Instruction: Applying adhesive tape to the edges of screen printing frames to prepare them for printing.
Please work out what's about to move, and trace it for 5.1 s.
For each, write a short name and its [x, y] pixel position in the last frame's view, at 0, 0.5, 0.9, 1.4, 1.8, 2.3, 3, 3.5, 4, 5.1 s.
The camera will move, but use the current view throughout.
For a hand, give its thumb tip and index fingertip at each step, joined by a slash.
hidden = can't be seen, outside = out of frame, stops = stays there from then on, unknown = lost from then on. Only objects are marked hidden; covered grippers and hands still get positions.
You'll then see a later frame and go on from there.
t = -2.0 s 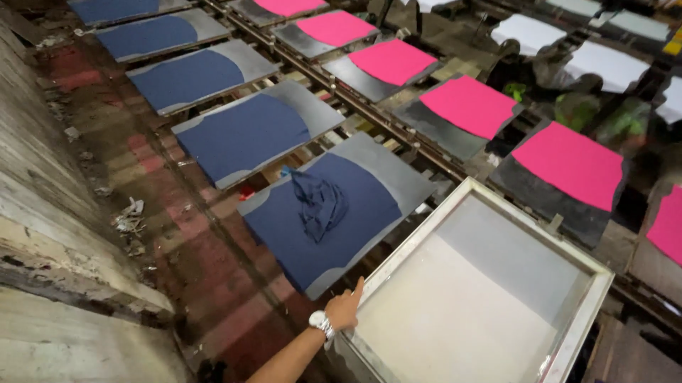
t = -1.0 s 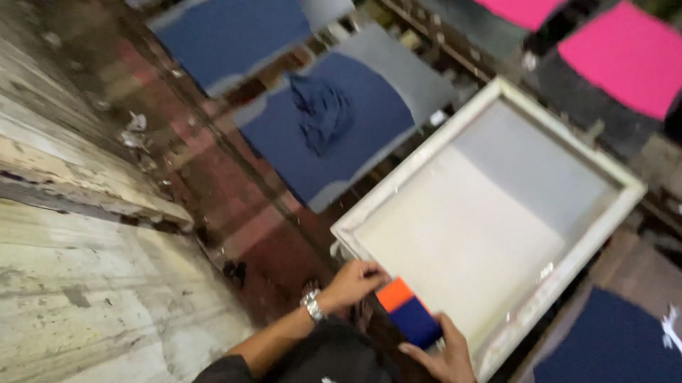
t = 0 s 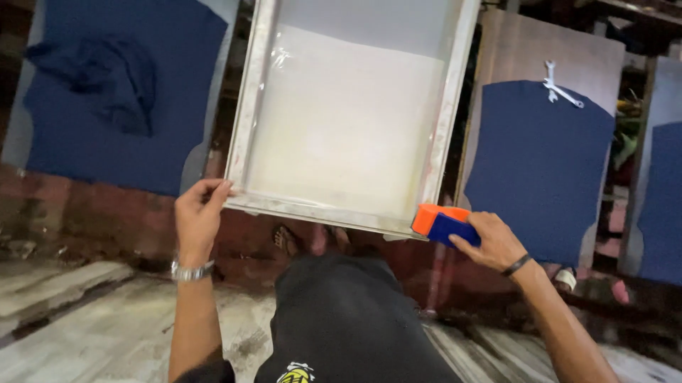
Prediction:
orange and blue tape dispenser: [445, 226] [510, 139] [504, 160] stops
long clear tape strip: [320, 210] [452, 244] [354, 226] [303, 216] [331, 205] [335, 203] [334, 203] [330, 204] [337, 199] [338, 204]
left hand: [231, 184]/[232, 185] [448, 245]/[443, 248] [408, 220]/[391, 222] [198, 186]/[201, 187] [244, 188]/[243, 187] [254, 179]/[250, 187] [255, 185]/[251, 191] [253, 185]/[245, 196] [255, 181]/[239, 184] [255, 187]/[250, 171]
right hand: [449, 240]/[465, 226] [486, 145]/[507, 155] [448, 241]/[410, 181] [398, 240]/[396, 232] [415, 216]/[415, 211] [413, 213]/[416, 210] [411, 217]/[420, 213] [406, 216]/[417, 211] [403, 212]/[425, 198] [407, 206]/[417, 200]

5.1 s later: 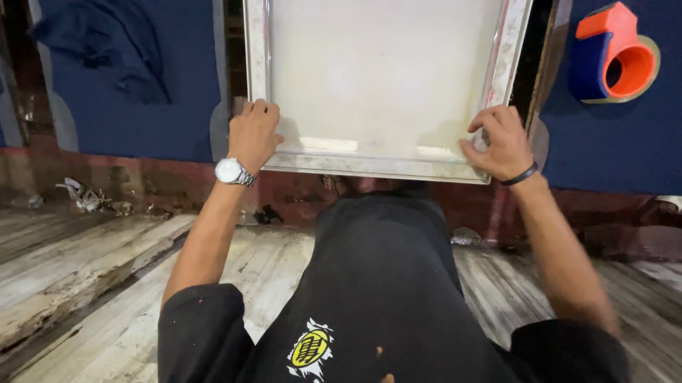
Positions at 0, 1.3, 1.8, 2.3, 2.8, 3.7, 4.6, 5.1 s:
screen printing frame: [384, 32] [384, 32] [384, 32] [384, 32] [384, 32] [328, 34] outside outside
long clear tape strip: [373, 151] [364, 157] [364, 157] [364, 157] [364, 157] [353, 164] [377, 154] hidden
left hand: [281, 141]/[271, 124] [449, 193]/[456, 167] [456, 192]/[460, 176] [334, 176]/[323, 155] [305, 176]/[277, 155] [304, 184]/[268, 141] [183, 79]/[203, 107] [234, 158]/[199, 93]
right hand: [459, 143]/[471, 133] [499, 131]/[477, 117] [492, 129]/[477, 120] [445, 137]/[463, 117] [436, 181]/[443, 160] [435, 181]/[446, 155] [538, 120]/[544, 119] unknown

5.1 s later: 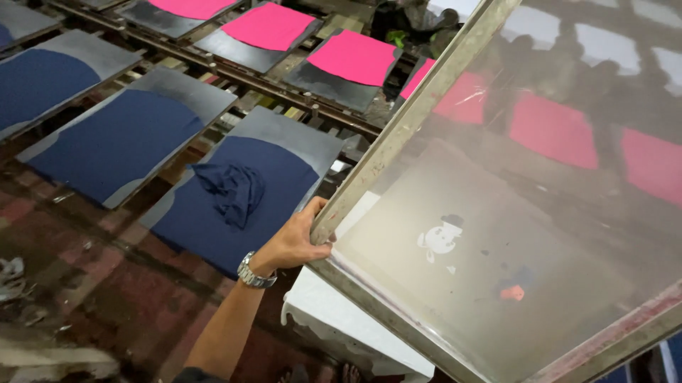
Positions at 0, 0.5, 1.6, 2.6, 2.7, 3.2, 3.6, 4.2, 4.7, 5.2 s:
screen printing frame: [522, 197] [567, 203] [448, 198] [474, 95] [447, 124] [395, 245] stops
orange and blue tape dispenser: [511, 298] [511, 298] [511, 298] [511, 298] [511, 298] [511, 298] [511, 298] [472, 324] [463, 334] [490, 346]
left hand: [330, 251]/[335, 215] [334, 241]/[337, 209] [295, 262]/[286, 252] [393, 236]/[403, 221] [347, 240]/[350, 219] [326, 231]/[316, 235] [303, 224]/[298, 222] [418, 293]/[419, 290] [437, 308]/[437, 321] [442, 306]/[444, 311]

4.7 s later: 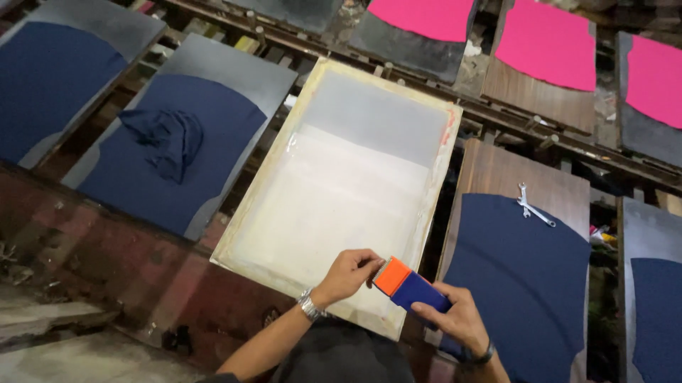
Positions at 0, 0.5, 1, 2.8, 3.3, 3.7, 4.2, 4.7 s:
orange and blue tape dispenser: [410, 287] [436, 299] [491, 267] [483, 264] stops
small clear tape piece: hidden [391, 271] [458, 274] hidden hidden hidden hidden [336, 207]
left hand: [382, 262]/[383, 275] [382, 262]/[384, 267] [433, 258]/[436, 262] unknown
right hand: [414, 308]/[421, 304] [434, 315]/[444, 312] [463, 265]/[489, 267] unknown

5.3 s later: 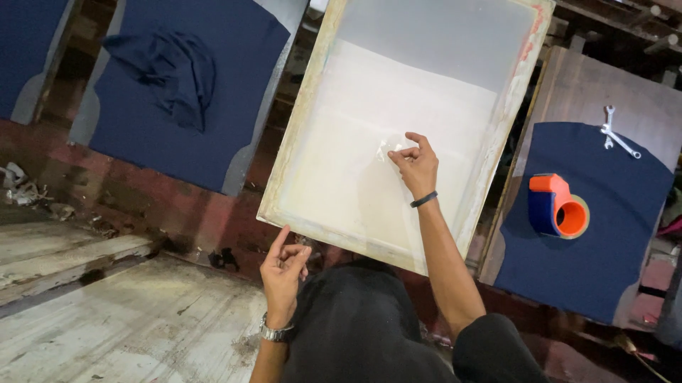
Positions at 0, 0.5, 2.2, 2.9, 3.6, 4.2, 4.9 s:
small clear tape piece: [388, 150] [391, 149] hidden hidden hidden [402, 154] [402, 154]
small clear tape piece: [313, 253] [318, 256] hidden [359, 236] [367, 242] [374, 249] [388, 209]
left hand: [306, 251]/[288, 226] [312, 252]/[297, 228] [332, 232]/[333, 230] [353, 239]/[350, 227] [339, 270]/[340, 272] [369, 245]/[365, 244] [376, 213]/[375, 216]

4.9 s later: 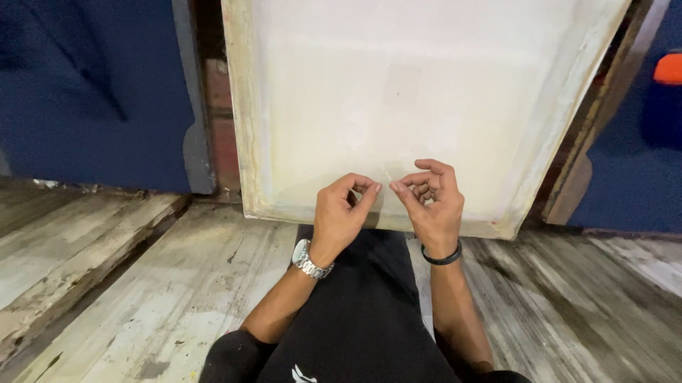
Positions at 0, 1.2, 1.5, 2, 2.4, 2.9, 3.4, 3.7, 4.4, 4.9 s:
screen printing frame: [405, 69] [405, 69] [405, 69] [405, 69] [383, 69] [473, 209] hidden hidden outside outside
left hand: [377, 187]/[376, 190] [373, 204]/[376, 178] [372, 224]/[373, 192] [366, 230]/[365, 195] [256, 154]/[253, 149] [120, 299]/[134, 276] outside outside outside outside/[313, 374]
right hand: [395, 181]/[418, 166] [393, 174]/[429, 171] [394, 161]/[428, 165] [444, 173]/[469, 162] [535, 171]/[512, 180] [567, 245]/[548, 218] outside outside outside [671, 371]/[620, 343]

